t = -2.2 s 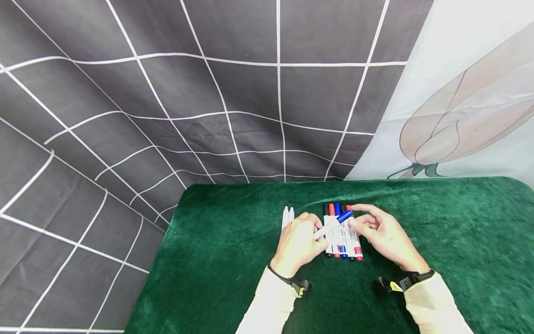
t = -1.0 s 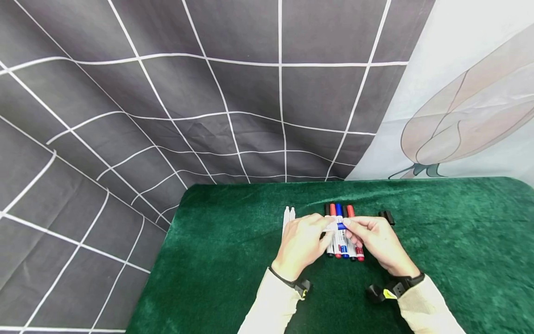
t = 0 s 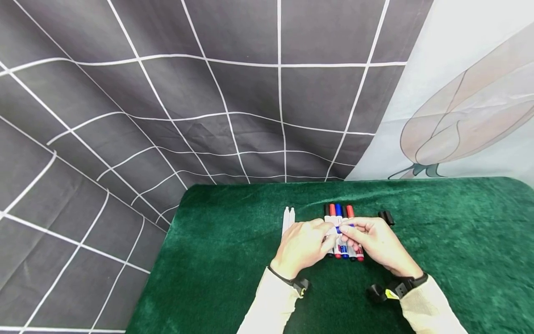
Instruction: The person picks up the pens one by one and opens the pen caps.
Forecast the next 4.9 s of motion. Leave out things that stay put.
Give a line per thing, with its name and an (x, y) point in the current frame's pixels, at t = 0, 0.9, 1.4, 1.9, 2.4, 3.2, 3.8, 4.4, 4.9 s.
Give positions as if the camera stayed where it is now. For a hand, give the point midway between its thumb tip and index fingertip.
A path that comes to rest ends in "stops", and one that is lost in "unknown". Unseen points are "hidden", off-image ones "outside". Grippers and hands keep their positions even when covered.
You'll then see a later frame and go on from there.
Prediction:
white marker with blue end: (330, 231) (328, 232) (328, 232) (327, 232) (329, 233) (329, 235) (324, 230) (324, 227) (314, 217)
blue marker cap: (341, 228) (341, 228) (341, 227) (342, 227) (344, 230) (344, 232) (341, 223) (356, 213) (374, 204)
left hand: (336, 234) (333, 239) (330, 240) (333, 239) (334, 241) (336, 245) (336, 235) (337, 232) (318, 223)
right hand: (344, 231) (342, 229) (342, 228) (344, 229) (346, 231) (346, 234) (346, 224) (361, 214) (377, 202)

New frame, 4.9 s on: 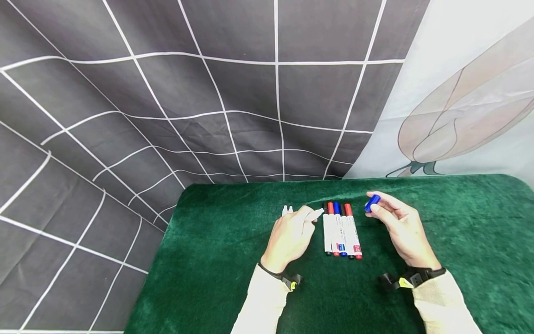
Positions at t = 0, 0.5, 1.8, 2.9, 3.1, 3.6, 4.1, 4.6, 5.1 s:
white marker with blue end: (312, 216) (297, 205) (277, 218) (277, 224) (279, 225) (281, 226) (278, 222) stops
blue marker cap: (372, 202) (379, 200) (393, 205) (393, 212) stops
left hand: (316, 221) (300, 208) (279, 212) (280, 216) (282, 217) (282, 217) (282, 212) (315, 215) (329, 226)
right hand: (375, 200) (383, 196) (401, 206) (401, 214) (401, 214) (400, 214) (402, 214) (401, 208) (381, 209)

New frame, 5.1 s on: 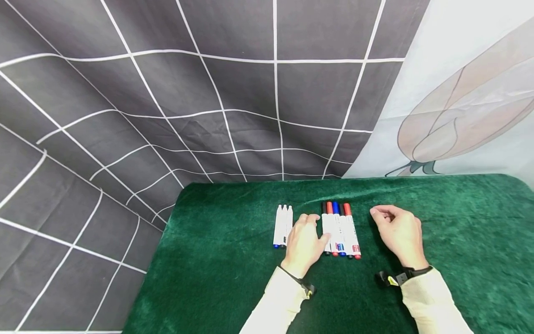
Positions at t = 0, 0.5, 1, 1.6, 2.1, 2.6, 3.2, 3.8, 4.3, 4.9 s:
white marker with black end: (325, 230) (323, 229) (315, 222) (313, 212) (319, 221) (319, 224) (322, 227) stops
black marker cap: (324, 208) (322, 208) (319, 205) (328, 198) (340, 217) (334, 223) (333, 227) stops
left hand: (328, 226) (330, 236) (320, 231) (310, 221) (309, 226) (323, 223) (331, 228) (331, 230) (329, 235) (328, 237)
right hand: (380, 209) (374, 210) (365, 214) (357, 211) (347, 214) (340, 222) (339, 227) stops

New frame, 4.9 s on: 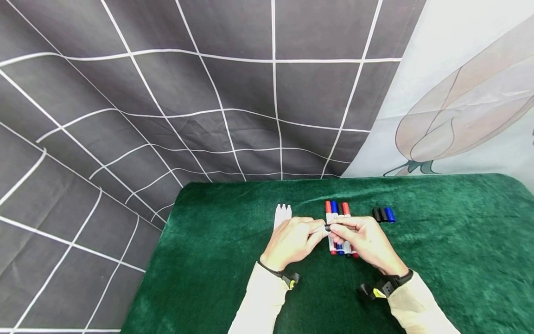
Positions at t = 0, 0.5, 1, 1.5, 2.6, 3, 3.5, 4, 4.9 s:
white marker with black end: (320, 229) (318, 229) (315, 230) (314, 230) (310, 226) (308, 221) (296, 210) (280, 207) (268, 212)
black marker cap: (329, 227) (328, 227) (329, 227) (329, 228) (327, 221) (339, 210) (362, 200) (380, 201) (400, 207)
left hand: (326, 236) (325, 236) (330, 234) (330, 233) (326, 227) (321, 222) (302, 209) (284, 204) (272, 214)
right hand: (334, 227) (334, 226) (333, 228) (332, 230) (329, 220) (344, 206) (368, 195) (387, 201) (409, 210)

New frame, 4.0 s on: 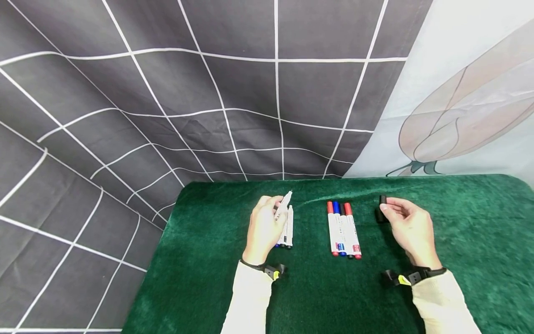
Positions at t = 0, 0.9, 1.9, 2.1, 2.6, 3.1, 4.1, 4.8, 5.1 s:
white marker with black end: (282, 208) (269, 212) (273, 218) (274, 218) (273, 222) stops
black marker cap: (383, 201) (403, 208) (397, 212) stops
white marker with red cap: (332, 229) (332, 229) (332, 229) (332, 229) (332, 229) (332, 229) (324, 223) (317, 220) (314, 218)
left hand: (286, 204) (274, 214) (275, 219) (276, 218) (293, 204) (336, 229) (331, 240) (316, 233) (312, 228)
right hand: (389, 202) (411, 211) (405, 215) (406, 215) (406, 215) (405, 210) (391, 209) (371, 209) (362, 210)

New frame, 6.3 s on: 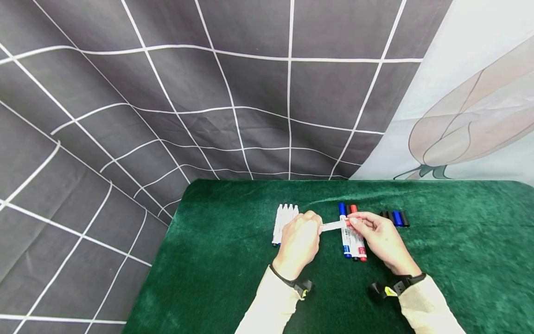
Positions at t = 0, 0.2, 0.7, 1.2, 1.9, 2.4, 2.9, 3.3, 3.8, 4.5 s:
left hand: (321, 230) (322, 227) (338, 230) (339, 231) (338, 233) (337, 234) stops
right hand: (354, 218) (353, 219) (346, 223) (344, 224) (344, 225) stops

